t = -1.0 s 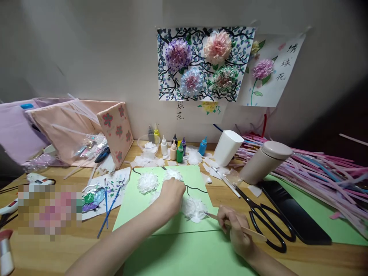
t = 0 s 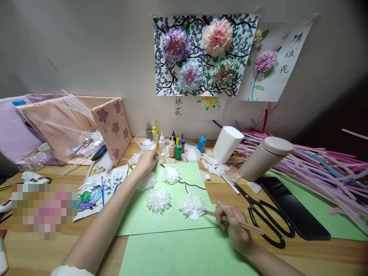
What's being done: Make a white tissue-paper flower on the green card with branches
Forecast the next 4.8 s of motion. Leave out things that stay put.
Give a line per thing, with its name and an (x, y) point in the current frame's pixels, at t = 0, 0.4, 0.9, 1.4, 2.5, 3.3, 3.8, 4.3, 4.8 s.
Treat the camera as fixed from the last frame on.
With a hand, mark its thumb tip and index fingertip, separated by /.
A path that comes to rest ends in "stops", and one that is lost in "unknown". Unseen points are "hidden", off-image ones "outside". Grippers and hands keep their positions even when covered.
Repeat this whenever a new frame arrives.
wooden craft stick: (233, 222) (234, 223) (233, 223) (233, 223) (230, 224) (224, 226) (217, 215) (225, 223) (217, 218)
white tissue paper piece: hidden (157, 158) (158, 159) (154, 155) (191, 193) (198, 211) (193, 209) hidden hidden
left hand: (157, 159)/(158, 158) (158, 158)/(158, 157) (158, 158)/(157, 159) (152, 155)/(154, 153) (190, 188)/(187, 190) (192, 201)/(194, 206) (175, 196)/(179, 200) stops
right hand: (225, 207)/(220, 226) (225, 208)/(220, 226) (225, 208)/(221, 227) (224, 208)/(220, 227) (224, 213)/(221, 232) (214, 216)/(213, 230) (206, 202)/(209, 219) (216, 208)/(215, 227) (206, 204)/(209, 222)

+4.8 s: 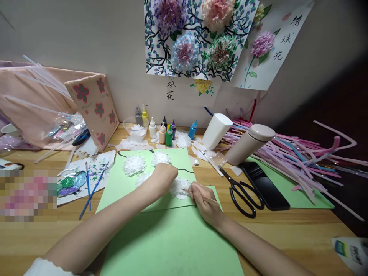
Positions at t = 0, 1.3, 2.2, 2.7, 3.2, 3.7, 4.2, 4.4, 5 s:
wooden craft stick: (201, 197) (202, 198) (214, 200) (212, 198) (215, 197) (217, 206) (209, 204) (207, 200) (205, 195)
white tissue paper piece: hidden hidden hidden (154, 142) (186, 188) (182, 199) (188, 192) (183, 190) (183, 191)
left hand: (165, 179)/(169, 183) (165, 179)/(169, 182) (149, 150)/(148, 149) (153, 143)/(151, 146) (186, 187)/(183, 187) (183, 197)/(185, 197) (182, 187)/(186, 192) (183, 181)/(185, 183) (162, 181)/(166, 186)
right hand: (193, 185)/(195, 200) (194, 187)/(194, 202) (207, 188)/(202, 206) (206, 185)/(202, 204) (210, 184)/(203, 201) (214, 194)/(208, 213) (203, 191)/(201, 208) (200, 189)/(199, 205) (197, 183)/(198, 199)

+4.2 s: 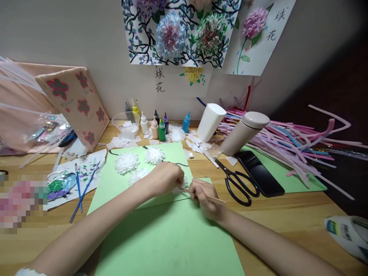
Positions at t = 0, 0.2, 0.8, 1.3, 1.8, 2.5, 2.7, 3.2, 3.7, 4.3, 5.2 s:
wooden craft stick: (203, 196) (201, 193) (199, 188) (202, 194) (199, 188) (203, 189) (204, 194) (202, 189) (199, 188) (204, 189) (198, 179)
left hand: (176, 182)/(180, 186) (176, 175)/(179, 177) (155, 177)/(159, 181) stops
right hand: (196, 184)/(195, 201) (193, 182)/(193, 198) (191, 176)/(192, 192) (194, 183)/(194, 199) (191, 175)/(192, 191) (195, 177)/(194, 196) (197, 181)/(196, 198) (193, 177)/(193, 195) (189, 177)/(191, 193) (196, 176)/(195, 194) (192, 169)/(192, 184)

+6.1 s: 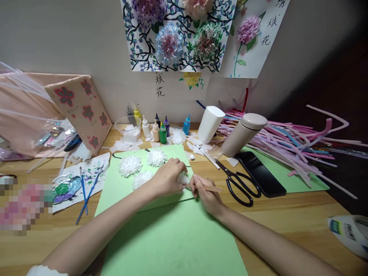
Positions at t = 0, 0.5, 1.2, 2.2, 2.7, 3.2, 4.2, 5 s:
wooden craft stick: (203, 187) (205, 191) (209, 196) (211, 183) (205, 186) (213, 196) (204, 191) (205, 196)
white tissue paper piece: hidden hidden hidden (183, 162) (188, 178) (173, 165) (183, 191) (182, 190)
left hand: (183, 183)/(186, 173) (178, 171)/(183, 166) (147, 152)/(155, 149) (180, 166)/(187, 168) (189, 172)/(186, 167) (171, 162)/(172, 165) (179, 186)/(183, 190) (177, 181)/(179, 186)
right hand: (194, 176)/(194, 192) (197, 179)/(197, 196) (200, 185)/(198, 203) (201, 171)/(194, 173) (191, 180)/(198, 183) (199, 182)/(190, 189) (196, 180)/(190, 196) (200, 184)/(196, 202)

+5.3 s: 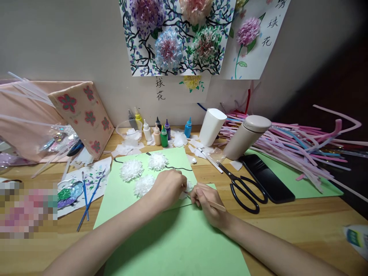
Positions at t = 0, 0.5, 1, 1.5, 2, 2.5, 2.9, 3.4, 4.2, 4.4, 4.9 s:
wooden craft stick: (205, 201) (205, 200) (203, 198) (213, 206) (205, 203) (204, 200) (214, 207) (214, 207) (209, 193) (209, 193) (208, 204)
white tissue paper piece: hidden hidden hidden hidden hidden hidden hidden hidden (166, 165) (187, 189) (186, 194)
left hand: (179, 186)/(182, 190) (162, 179)/(165, 183) (160, 180)/(166, 183) (159, 181)/(165, 182) (159, 181)/(165, 182) (160, 183)/(167, 184) (146, 161)/(150, 161) (137, 155)/(135, 155) (164, 164)/(163, 165) (185, 186)/(183, 186) (190, 187)/(188, 189)
right hand: (198, 189)/(195, 206) (198, 187)/(196, 204) (195, 184)/(197, 201) (205, 191)/(206, 209) (195, 190)/(198, 206) (195, 186)/(198, 203) (204, 191)/(206, 209) (205, 192)/(207, 210) (198, 183)/(193, 189) (196, 183)/(190, 190) (190, 191)/(191, 201)

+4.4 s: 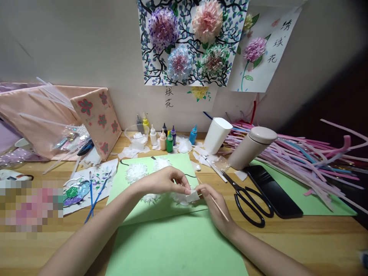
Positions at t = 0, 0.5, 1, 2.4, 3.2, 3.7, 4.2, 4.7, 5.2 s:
wooden craft stick: (214, 201) (212, 213) (216, 215) (207, 205) (206, 201) (213, 208) (210, 199) (211, 196) (213, 196)
white tissue paper piece: (192, 195) (191, 200) (183, 200) hidden hidden hidden hidden hidden hidden
left hand: (190, 192)/(188, 192) (195, 193)/(193, 195) (182, 195)/(187, 198) (162, 187)/(166, 188) (161, 187)/(166, 189) (161, 186)/(166, 190) (160, 188)/(165, 190) (137, 152)/(142, 151) (132, 155)/(142, 150)
right hand: (201, 190)/(195, 197) (194, 198)/(195, 208) (212, 201)/(206, 220) (198, 191)/(198, 207) (198, 187)/(198, 205) (206, 192)/(203, 212) (205, 184)/(204, 206) (204, 182)/(202, 204) (204, 182)/(202, 204)

